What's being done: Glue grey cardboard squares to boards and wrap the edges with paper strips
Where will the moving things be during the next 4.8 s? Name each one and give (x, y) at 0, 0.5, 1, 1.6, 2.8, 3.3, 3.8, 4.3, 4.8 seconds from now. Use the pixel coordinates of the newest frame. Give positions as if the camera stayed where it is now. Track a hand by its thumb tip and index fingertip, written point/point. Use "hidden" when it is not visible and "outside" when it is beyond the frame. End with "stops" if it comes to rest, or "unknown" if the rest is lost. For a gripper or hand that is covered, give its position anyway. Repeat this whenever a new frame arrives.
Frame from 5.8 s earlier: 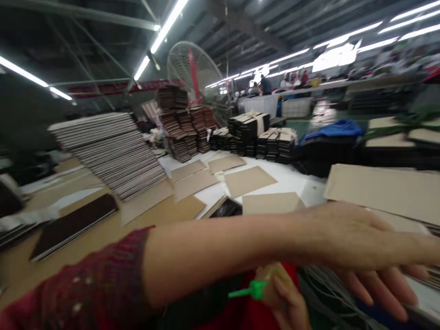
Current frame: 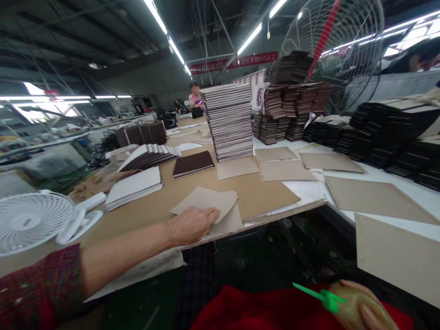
glue bottle with green nozzle: hidden (308, 243) (328, 218) (288, 229) (339, 205) (335, 248) (344, 296) (304, 301) (307, 299)
grey cardboard square: (206, 202) (227, 189) (273, 176) (233, 205) (258, 208) (291, 255) (302, 280) (303, 283) (304, 288)
left hand: (208, 223)/(218, 216) (246, 170)/(248, 172) (245, 137)/(257, 127) (247, 196)/(246, 186) (238, 203)/(241, 199) (273, 251)/(274, 234) (288, 278)/(292, 262) (290, 286)/(296, 278) (292, 287)/(300, 283)

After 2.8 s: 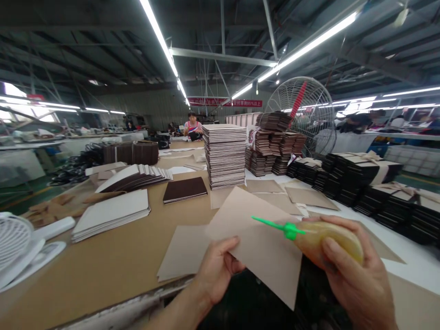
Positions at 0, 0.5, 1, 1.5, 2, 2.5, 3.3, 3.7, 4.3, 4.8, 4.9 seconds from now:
glue bottle with green nozzle: (326, 243) (328, 284) outside outside outside outside outside (337, 329) (338, 329) outside outside
grey cardboard square: (258, 243) (289, 295) (301, 327) outside outside outside outside outside outside outside outside
left hand: (239, 237)/(241, 232) (273, 292)/(270, 272) (288, 325)/(289, 305) outside/(294, 326) outside outside outside/(287, 329) outside/(285, 321) outside/(282, 323) outside/(272, 320) outside/(272, 321)
right hand: (323, 235)/(324, 219) (321, 286)/(332, 265) outside/(337, 312) outside/(307, 321) outside/(303, 323) outside/(300, 329) outside/(306, 317) outside/(335, 307) outside/(338, 304) outside/(344, 315) outside/(343, 310)

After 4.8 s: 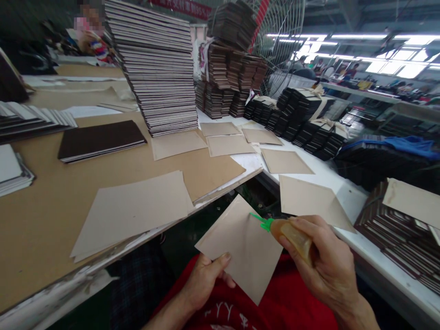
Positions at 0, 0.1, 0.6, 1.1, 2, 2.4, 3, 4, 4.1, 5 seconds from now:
glue bottle with green nozzle: (291, 238) (293, 238) (290, 229) (305, 236) (312, 243) (320, 254) (318, 252) (325, 261) (321, 259) (336, 270)
grey cardboard square: (242, 247) (243, 249) (244, 250) (245, 250) (240, 246) (238, 244) (235, 242) (228, 233) (228, 234) (228, 226)
left hand: (229, 252)/(230, 236) (230, 254)/(230, 237) (231, 257)/(229, 237) (233, 256)/(229, 238) (234, 258)/(222, 231) (232, 255)/(219, 229) (225, 253)/(216, 229) (220, 249)/(211, 226) (220, 250)/(210, 226) (219, 240)/(211, 219)
right hand: (286, 241)/(290, 223) (286, 240)/(290, 220) (285, 235)/(290, 217) (293, 236)/(299, 217) (303, 245)/(305, 227) (309, 252)/(310, 234) (313, 258)/(318, 238) (318, 263)/(323, 246) (318, 263)/(321, 246) (330, 275)/(337, 256)

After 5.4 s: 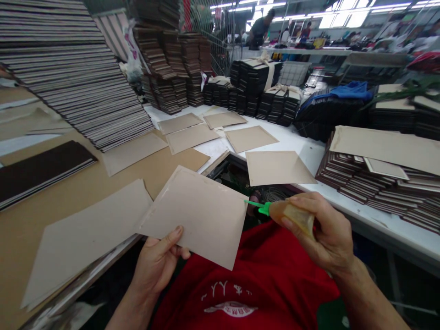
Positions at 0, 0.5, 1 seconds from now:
glue bottle with green nozzle: (290, 217) (285, 241) (281, 236)
grey cardboard square: (197, 215) (196, 209) (190, 205)
left hand: (183, 230)/(178, 227) (181, 222)/(176, 227) (177, 217)/(174, 218)
right hand: (289, 227)/(292, 208) (286, 244)/(281, 222) (283, 244)/(277, 222)

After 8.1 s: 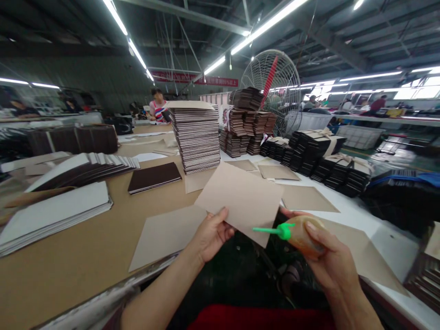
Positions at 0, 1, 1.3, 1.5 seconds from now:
glue bottle with green nozzle: (305, 235) (272, 219) (271, 228) (264, 246)
grey cardboard square: (242, 201) (256, 219) (257, 221) (261, 223)
left hand: (229, 211)/(232, 208) (250, 225)/(257, 220) (254, 228)/(260, 225) (258, 233)/(263, 232)
right hand: (309, 225)/(298, 214) (270, 224)/(275, 207) (269, 238)/(267, 217) (269, 248)/(262, 227)

